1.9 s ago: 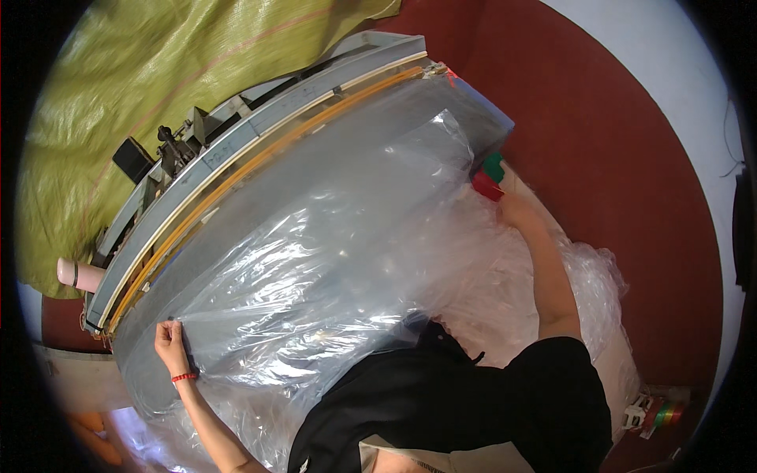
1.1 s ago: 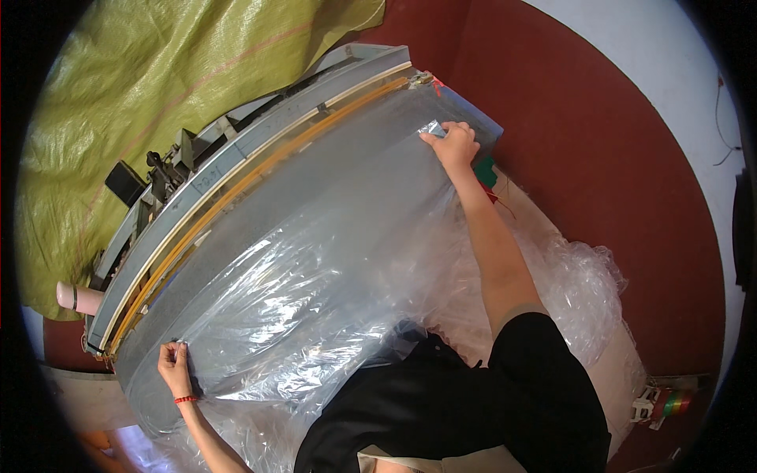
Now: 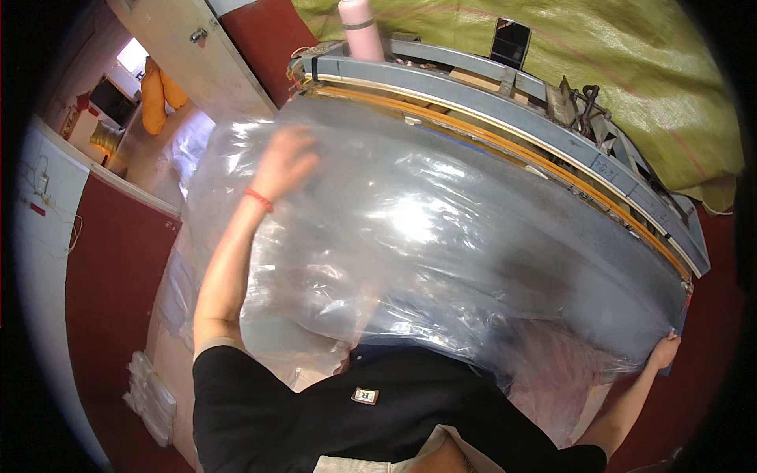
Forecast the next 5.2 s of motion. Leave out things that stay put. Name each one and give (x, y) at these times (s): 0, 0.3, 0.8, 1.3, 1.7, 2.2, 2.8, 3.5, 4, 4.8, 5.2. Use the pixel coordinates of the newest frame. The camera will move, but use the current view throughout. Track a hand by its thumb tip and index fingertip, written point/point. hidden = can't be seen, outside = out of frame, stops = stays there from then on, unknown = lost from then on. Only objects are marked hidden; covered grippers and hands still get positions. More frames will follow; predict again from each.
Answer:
clear plastic sheet: (414, 254) (418, 265) (431, 292) (444, 280) (526, 263) (527, 254) (515, 250) (397, 288) (395, 305) (432, 306) (446, 327)
left hand: (294, 156)/(292, 136) (325, 174)/(324, 152) (349, 159)/(343, 148) (344, 167)/(342, 164) (304, 104)/(308, 111) (311, 88)/(310, 94) (313, 93)/(315, 93) (317, 180)/(316, 173) (330, 200)/(332, 200) (357, 259)/(355, 255) (257, 205)/(263, 200)
right hand: (673, 331)/(675, 337) (675, 346)/(674, 352) (680, 390)/(676, 393) (686, 373)/(682, 377) (690, 305)/(687, 307) (683, 275)/(682, 281) (691, 276)/(684, 278) (493, 231)/(504, 198) (463, 276)/(459, 270) (564, 263)/(563, 265) (690, 366)/(689, 366)

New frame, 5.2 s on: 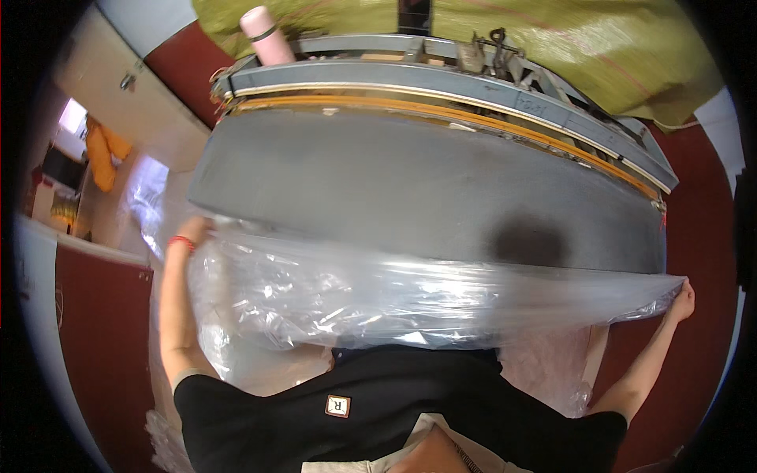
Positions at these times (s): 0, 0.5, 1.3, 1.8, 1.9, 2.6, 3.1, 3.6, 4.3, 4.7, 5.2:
clear plastic sheet: (408, 302) (480, 254) (524, 286) (450, 272) (429, 266) (406, 248) (440, 235) (467, 220) (455, 214) (403, 230) (368, 276)
left hand: (207, 234)/(212, 228) (224, 142)/(216, 135) (603, 267)/(602, 261) (280, 278)/(280, 275) (201, 230)/(202, 226) (295, 167)/(291, 151) (278, 118)/(276, 120) (249, 108)/(249, 114) (251, 110)/(252, 110) (256, 160)/(256, 156) (240, 251)/(234, 249)
right hand: (684, 277)/(682, 277) (658, 254)/(660, 260) (660, 241)/(659, 246) (664, 245)/(664, 247) (659, 241)/(659, 243) (666, 248)/(665, 249) (690, 260)/(686, 257) (647, 188)/(647, 194) (658, 199)/(655, 201) (660, 187)/(666, 179) (431, 179)/(436, 180)

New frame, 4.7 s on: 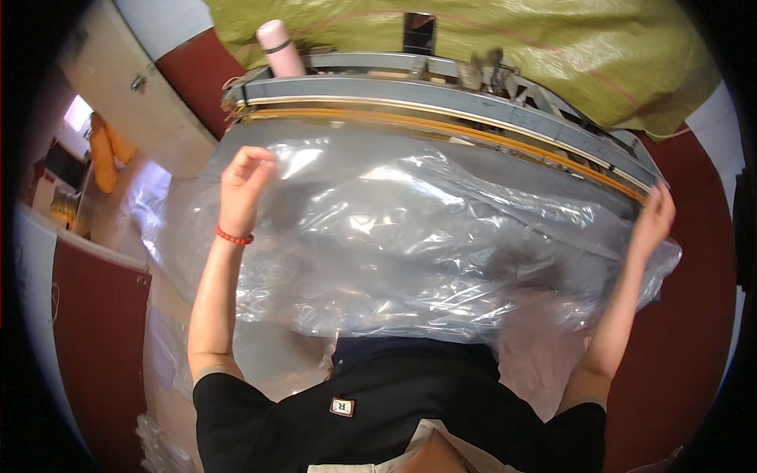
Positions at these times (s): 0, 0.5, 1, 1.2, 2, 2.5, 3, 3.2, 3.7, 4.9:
clear plastic sheet: (402, 236) (369, 280) (419, 297) (443, 252) (491, 286) (533, 278) (439, 266) (426, 274) (430, 273) (469, 231)
left hand: (267, 167)/(268, 164) (246, 254)/(241, 253) (196, 203)/(197, 199) (202, 133)/(198, 132) (563, 236)/(560, 234) (526, 189)/(550, 159) (350, 243)/(354, 241) (340, 257)/(340, 259) (390, 235)/(384, 209) (302, 115)/(300, 122)
right hand: (648, 189)/(653, 180) (429, 189)/(433, 191) (672, 282)/(669, 283) (666, 269)/(664, 272) (655, 259)/(656, 266) (659, 264)/(658, 268) (656, 257)/(659, 261) (656, 256)/(658, 261) (660, 257)/(661, 263) (632, 190)/(631, 195)

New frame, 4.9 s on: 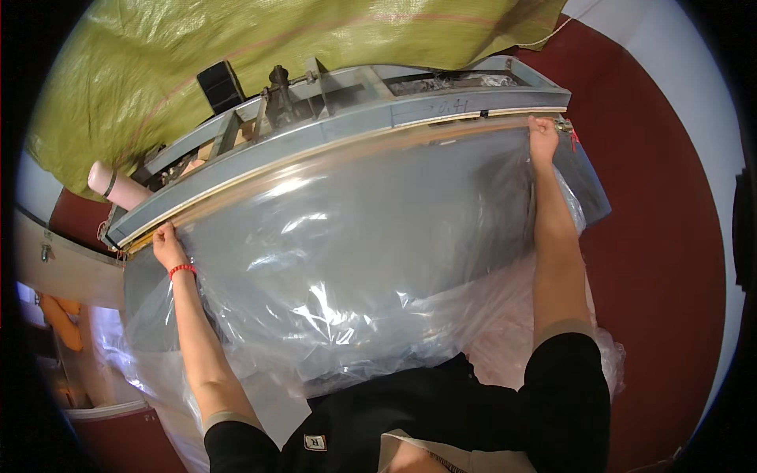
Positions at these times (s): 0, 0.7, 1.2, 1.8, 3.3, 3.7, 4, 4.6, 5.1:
clear plastic sheet: (361, 260) (356, 276) (323, 347) (291, 381) (389, 280) (450, 293) (434, 320) (297, 331) (302, 301)
left hand: (168, 221)/(170, 228) (167, 240)/(176, 256) (241, 284)/(248, 286) (248, 309)/(238, 324) (150, 233)/(153, 234) (554, 234)/(551, 222) (559, 266)/(562, 262) (105, 363)/(104, 361) (201, 293)/(188, 272)
right hand: (533, 117)/(534, 123) (553, 134)/(557, 135) (443, 191)/(441, 158) (258, 310)/(244, 295) (585, 164)/(584, 166) (589, 163)/(585, 172) (584, 163)/(581, 167) (582, 159)/(582, 161) (590, 161)/(590, 166)

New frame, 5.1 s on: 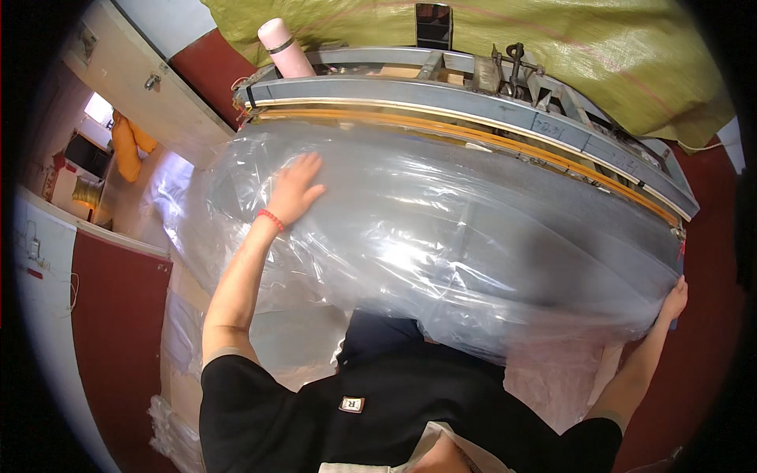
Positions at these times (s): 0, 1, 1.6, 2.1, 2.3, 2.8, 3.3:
clear plastic sheet: (414, 248) (481, 244) (492, 229) (451, 232) (409, 235) (420, 260) (415, 279)
left hand: (320, 189)/(319, 163) (297, 121)/(303, 126) (288, 114)/(285, 119) (280, 123)/(277, 124) (233, 146)/(228, 144) (297, 266)/(294, 251) (346, 204)/(336, 178)
right hand: (683, 276)/(680, 281) (693, 254)/(689, 255) (674, 219)/(672, 222) (622, 152)/(630, 148) (508, 160)/(515, 156) (638, 290)/(641, 295) (644, 295)/(646, 303)

